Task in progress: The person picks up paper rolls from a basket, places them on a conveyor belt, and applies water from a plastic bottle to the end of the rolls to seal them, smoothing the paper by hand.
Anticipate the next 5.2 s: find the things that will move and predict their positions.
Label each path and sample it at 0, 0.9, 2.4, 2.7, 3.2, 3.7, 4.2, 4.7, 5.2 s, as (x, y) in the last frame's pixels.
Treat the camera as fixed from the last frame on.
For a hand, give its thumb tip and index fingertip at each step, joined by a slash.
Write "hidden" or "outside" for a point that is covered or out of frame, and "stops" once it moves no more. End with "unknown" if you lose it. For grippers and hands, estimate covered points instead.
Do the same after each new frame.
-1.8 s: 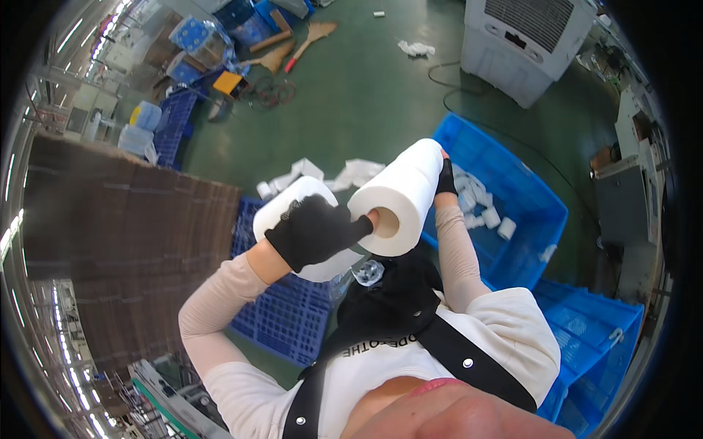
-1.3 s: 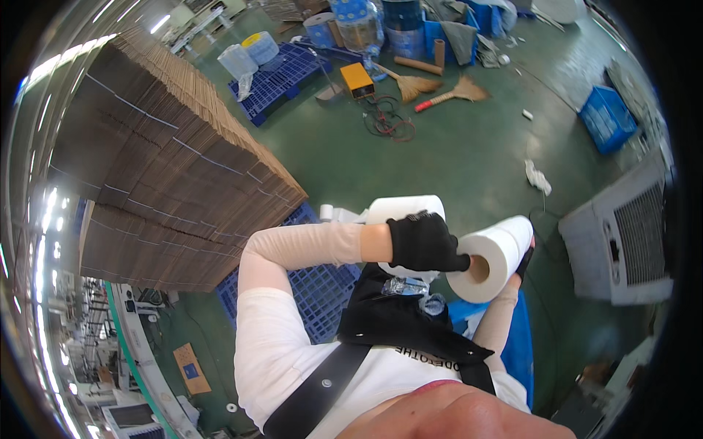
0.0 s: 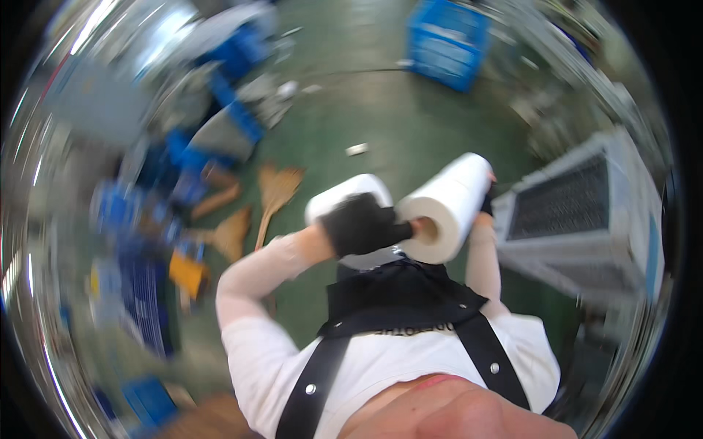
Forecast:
stack of white paper rolls: (445, 206) (582, 23) (612, 53) (610, 54) (604, 52) (612, 45) stops
white paper roll: (349, 211) (527, 36) (572, 64) (565, 58) (554, 45) (567, 45) (585, 46) (578, 39) (575, 49)
white paper roll with long loose tail: hidden hidden (601, 93) (598, 95) (595, 106) (611, 109) (600, 71) (580, 47) (569, 43)
left hand: (403, 235)/(405, 231) (534, 50)/(547, 54) (575, 69)/(577, 69) (571, 65)/(570, 66) (564, 60)/(567, 67) (571, 48)/(573, 50) (585, 42)/(586, 45) (578, 35)/(581, 41) (572, 39)/(571, 44)
right hand: (491, 169)/(470, 161) (582, 114)/(571, 108) (609, 103)/(604, 103) (607, 104)/(602, 109) (604, 103)/(600, 112) (611, 105)/(610, 110) (602, 70)/(599, 73) (579, 45)/(579, 46) (575, 43)/(576, 45)

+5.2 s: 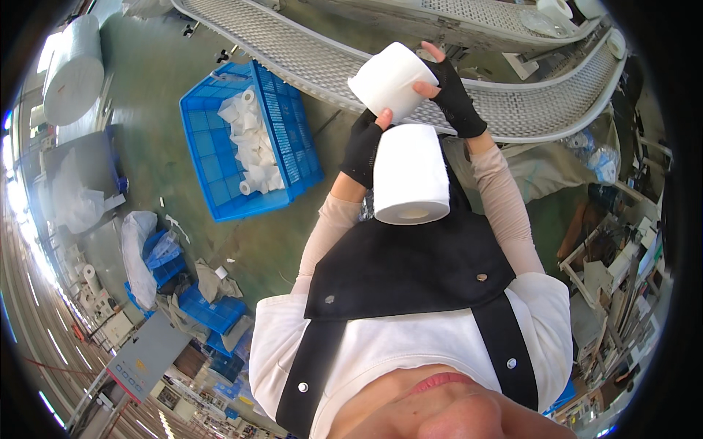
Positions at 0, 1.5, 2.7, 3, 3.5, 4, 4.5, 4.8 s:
white paper roll: (411, 173) (375, 103) (415, 150) (468, 157) (470, 160) (469, 197) (434, 178) (451, 160)
white paper roll with long loose tail: (394, 82) hidden outside stops
crumpled blue and clear plastic wrappers: hidden (402, 172) (449, 208) (499, 216) (564, 197) (495, 159) (547, 149) hidden
left hand: (390, 110)/(398, 103) (339, 44)/(360, 46) (398, 90)/(416, 91) (465, 98)/(473, 97) (453, 109)/(476, 111) (454, 137)/(452, 140) (402, 134)/(410, 122) (408, 121)/(411, 114)
right hand: (412, 86)/(421, 45) (407, 170)/(409, 167) (451, 198)/(449, 192) (500, 229)/(499, 212) (576, 207)/(568, 195) (514, 147)/(522, 150) (550, 160)/(554, 142) (548, 169)/(548, 153)

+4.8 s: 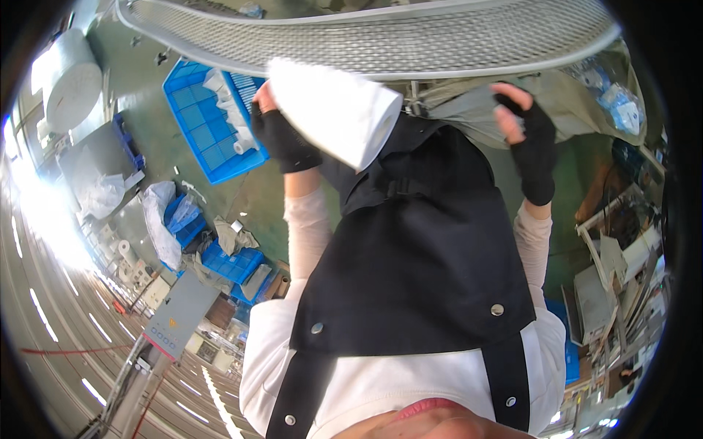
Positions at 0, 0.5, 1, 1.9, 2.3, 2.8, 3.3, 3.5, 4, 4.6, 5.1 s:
white paper roll: (338, 115) (262, 98) (220, 138) (206, 145) (207, 143) (220, 126) (254, 99) (277, 96) (291, 92) (272, 53) (219, 63)
left hand: (260, 91)/(272, 79) (201, 94)/(213, 83) (189, 143)/(196, 122) (191, 138)/(203, 118) (196, 128)/(212, 113) (195, 97)/(231, 87) (237, 84)/(264, 71) (239, 77)/(268, 67) (256, 77)/(273, 68) (230, 39)/(255, 28) (197, 40)/(226, 14)
right hand: (496, 112)/(498, 87) (273, 105)/(289, 69) (232, 120)/(240, 120) (204, 149)/(210, 131) (208, 146)/(198, 135) (229, 140)/(216, 126) (280, 108)/(269, 89) outside unknown

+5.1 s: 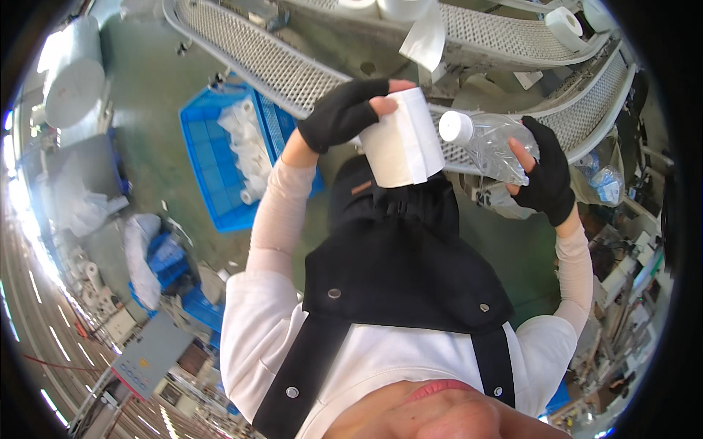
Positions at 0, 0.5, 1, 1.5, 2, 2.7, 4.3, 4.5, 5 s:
white paper roll: (401, 138) (345, 177) (305, 177) (300, 180) (290, 193) (285, 210) (486, 157) (484, 156) (480, 155)
clear plastic bottle with white cap: (494, 146) (449, 179) (405, 187) (380, 194) (357, 187) (345, 145) (333, 262) stops
left hand: (393, 105)/(410, 89) (338, 146)/(360, 118) (285, 146)/(305, 121) (277, 152)/(299, 128) (269, 164)/(289, 144) (264, 180)/(279, 160) (454, 133)/(460, 111) (456, 143)/(456, 111) (457, 143)/(458, 109)
right hand: (516, 177)/(509, 138) (516, 197)/(457, 175) (473, 189)/(402, 178) (445, 186)/(372, 183) (418, 176)/(351, 178) (411, 144)/(340, 142) (418, 249)/(412, 231) (482, 194)/(497, 184) (506, 160)/(516, 157)

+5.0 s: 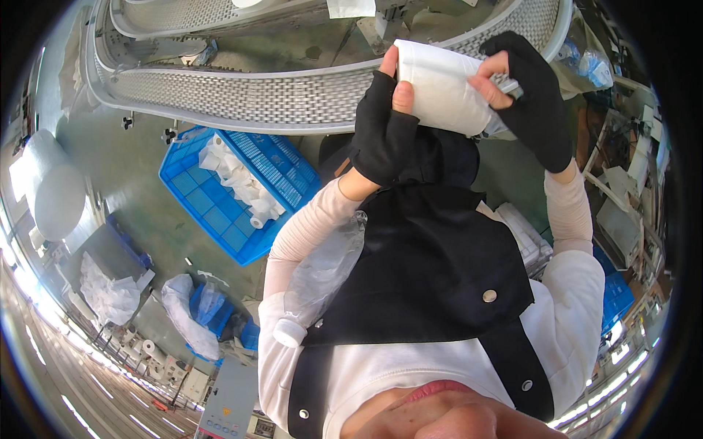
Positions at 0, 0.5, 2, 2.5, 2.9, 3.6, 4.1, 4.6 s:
white paper roll: (444, 89) (449, 78) (417, 67) (417, 73) (413, 76) (494, 57) stops
white paper roll with long loose tail: outside outside outside hidden hidden hidden outside (385, 109)
left hand: (410, 87)/(398, 50) (403, 91)/(388, 43) (383, 80)/(360, 53) (391, 81)/(381, 59) (367, 70)/(400, 64) (349, 85)/(356, 74) (310, 119)/(316, 91) (308, 108)/(365, 74)
right hand: (477, 82)/(487, 73) (500, 39)/(486, 38) (444, 76)/(464, 45) (470, 62)/(458, 46) (460, 59)/(436, 52) outside outside (441, 155)/(443, 61)

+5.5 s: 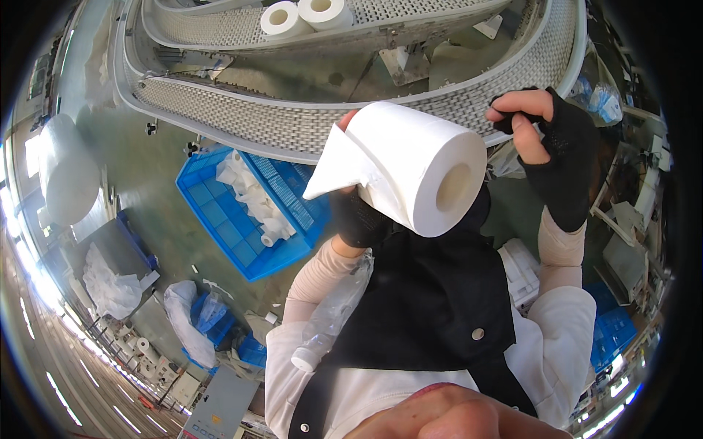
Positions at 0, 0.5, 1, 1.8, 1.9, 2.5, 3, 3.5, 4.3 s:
white paper roll with long loose tail: (415, 168) (420, 172) (421, 179) (405, 166) (396, 177) (360, 226) (391, 206) (312, 228) (235, 287)
strip of white paper: hidden hidden hidden hidden hidden (398, 92) (480, 60) (360, 98) hidden
left hand: (329, 166)/(371, 122) (349, 176)/(375, 133) (351, 177)/(380, 137) (411, 177)/(396, 148) (415, 178)/(402, 152) (332, 192)/(347, 167) (401, 194)/(379, 150) (323, 223)/(306, 199) (242, 292)/(244, 279)
right hand: (505, 127)/(496, 107) (494, 148)/(489, 129) (493, 146)/(486, 132) (429, 174)/(416, 109) (414, 174)/(405, 123) (420, 98)/(402, 84) (477, 75)/(472, 71) (349, 55)/(351, 57) (209, 242)/(220, 241)

